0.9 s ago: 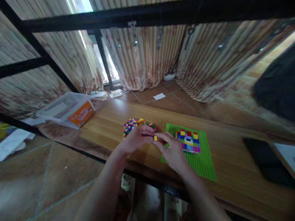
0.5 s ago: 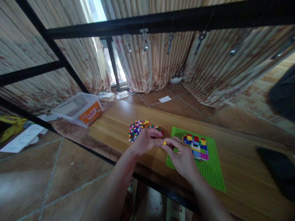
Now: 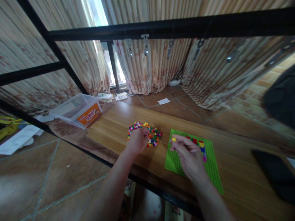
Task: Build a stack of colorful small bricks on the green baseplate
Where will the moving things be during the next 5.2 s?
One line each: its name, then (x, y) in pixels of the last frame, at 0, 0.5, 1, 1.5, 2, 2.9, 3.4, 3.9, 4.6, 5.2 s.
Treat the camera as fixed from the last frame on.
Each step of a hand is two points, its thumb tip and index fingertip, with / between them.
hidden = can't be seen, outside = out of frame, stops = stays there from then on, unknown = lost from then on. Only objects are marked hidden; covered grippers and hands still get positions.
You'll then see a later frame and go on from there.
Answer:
small yellow brick: (174, 139) (225, 137) (205, 139) (206, 141) (205, 142) (205, 142) (207, 136) (161, 147) (160, 146) (158, 145)
left hand: (145, 137)/(150, 136) (144, 136)/(146, 137) (150, 132)/(151, 134) (168, 140)/(170, 141) (186, 150)/(185, 146) (186, 151)/(186, 147) (174, 144)/(175, 142) (136, 128)/(137, 129) (138, 128)/(140, 129) (147, 130)/(147, 130)
right hand: (173, 142)/(173, 137) (223, 137)/(222, 136) (206, 142)/(202, 139) (208, 142)/(202, 141) (206, 141)/(203, 142) (207, 142)/(201, 142) (204, 138)/(205, 135) (162, 149)/(159, 145) (157, 143)/(153, 144) (208, 142)/(203, 141)

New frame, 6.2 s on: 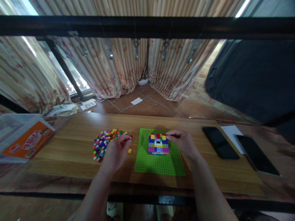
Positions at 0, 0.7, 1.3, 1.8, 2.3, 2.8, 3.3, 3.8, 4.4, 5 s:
small blue brick: hidden hidden hidden hidden hidden hidden hidden (141, 137) (150, 133) (150, 134)
left hand: (130, 141)/(132, 141) (152, 149)/(151, 139) (152, 149)/(152, 139) (154, 150)/(152, 139) (156, 150)/(152, 141) (121, 151)/(126, 151) (125, 150)/(125, 148) (141, 139)/(144, 139) (149, 135)/(151, 133) (150, 136)/(151, 133)
right hand: (164, 136)/(165, 136) (164, 136)/(164, 135) (167, 135)/(165, 133) (163, 134)/(163, 137) (173, 127)/(171, 129) (159, 129)/(158, 132) (156, 130)/(154, 133) (172, 126)/(170, 128) (171, 128)/(169, 131) (170, 129)/(168, 132)

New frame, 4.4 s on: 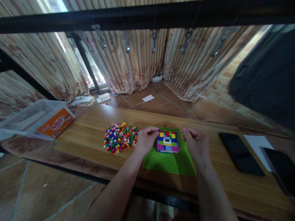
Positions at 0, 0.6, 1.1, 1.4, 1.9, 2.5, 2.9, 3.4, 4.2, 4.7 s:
right hand: (182, 129)/(179, 131) (181, 129)/(178, 132) (180, 130)/(177, 132) (177, 130)/(175, 132) (174, 131)/(173, 133) (175, 131)/(172, 134) stops

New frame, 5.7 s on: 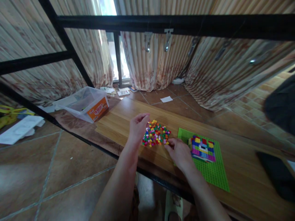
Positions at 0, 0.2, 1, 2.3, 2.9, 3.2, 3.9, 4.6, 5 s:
small yellow brick: (167, 143) (168, 143) (207, 138) (168, 143) stops
left hand: (151, 116)/(151, 115) (155, 118)/(155, 117) (167, 129)/(170, 129) (152, 132)/(155, 134) (152, 131)/(154, 134) (153, 130)/(155, 134) (155, 131)/(156, 135) (160, 131)/(161, 135) (180, 136)/(181, 135)
right hand: (168, 144)/(167, 143) (167, 143)/(166, 145) (205, 141)/(202, 138) (169, 138)/(164, 140) (170, 136)/(166, 138) (169, 135)/(164, 134) (167, 136)/(163, 136) (235, 133)/(228, 134) (221, 143)/(218, 141)

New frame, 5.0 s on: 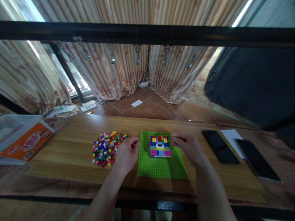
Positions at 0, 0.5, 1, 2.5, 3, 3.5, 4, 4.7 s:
left hand: (138, 143)/(141, 141) (151, 147)/(152, 141) (152, 147)/(152, 141) (152, 149)/(153, 142) (153, 149)/(153, 143) (123, 142)/(127, 140) (93, 155)/(99, 152) (109, 156)/(112, 155)
right hand: (171, 138)/(171, 136) (166, 139)/(167, 140) (168, 139)/(169, 138) (169, 138)/(169, 139) (165, 138)/(167, 139) (170, 136)/(172, 136) stops

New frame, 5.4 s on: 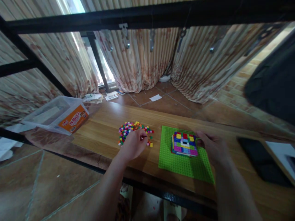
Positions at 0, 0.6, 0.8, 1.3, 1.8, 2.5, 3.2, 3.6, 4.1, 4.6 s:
left hand: (146, 139)/(148, 141) (170, 135)/(173, 130) (170, 136)/(172, 128) (172, 136)/(174, 132) (175, 135)/(177, 136) (173, 133)/(178, 135) (176, 132)/(178, 132) (175, 132)/(177, 131) (127, 114)/(127, 115) (101, 117)/(102, 117)
right hand: (195, 132)/(194, 133) (193, 132)/(190, 135) (194, 133)/(190, 135) (193, 132)/(189, 136) (193, 133)/(188, 136) (194, 133)/(190, 137) (193, 133)/(188, 137) (193, 133)/(189, 136) (180, 131)/(178, 133) (126, 153)/(123, 153)

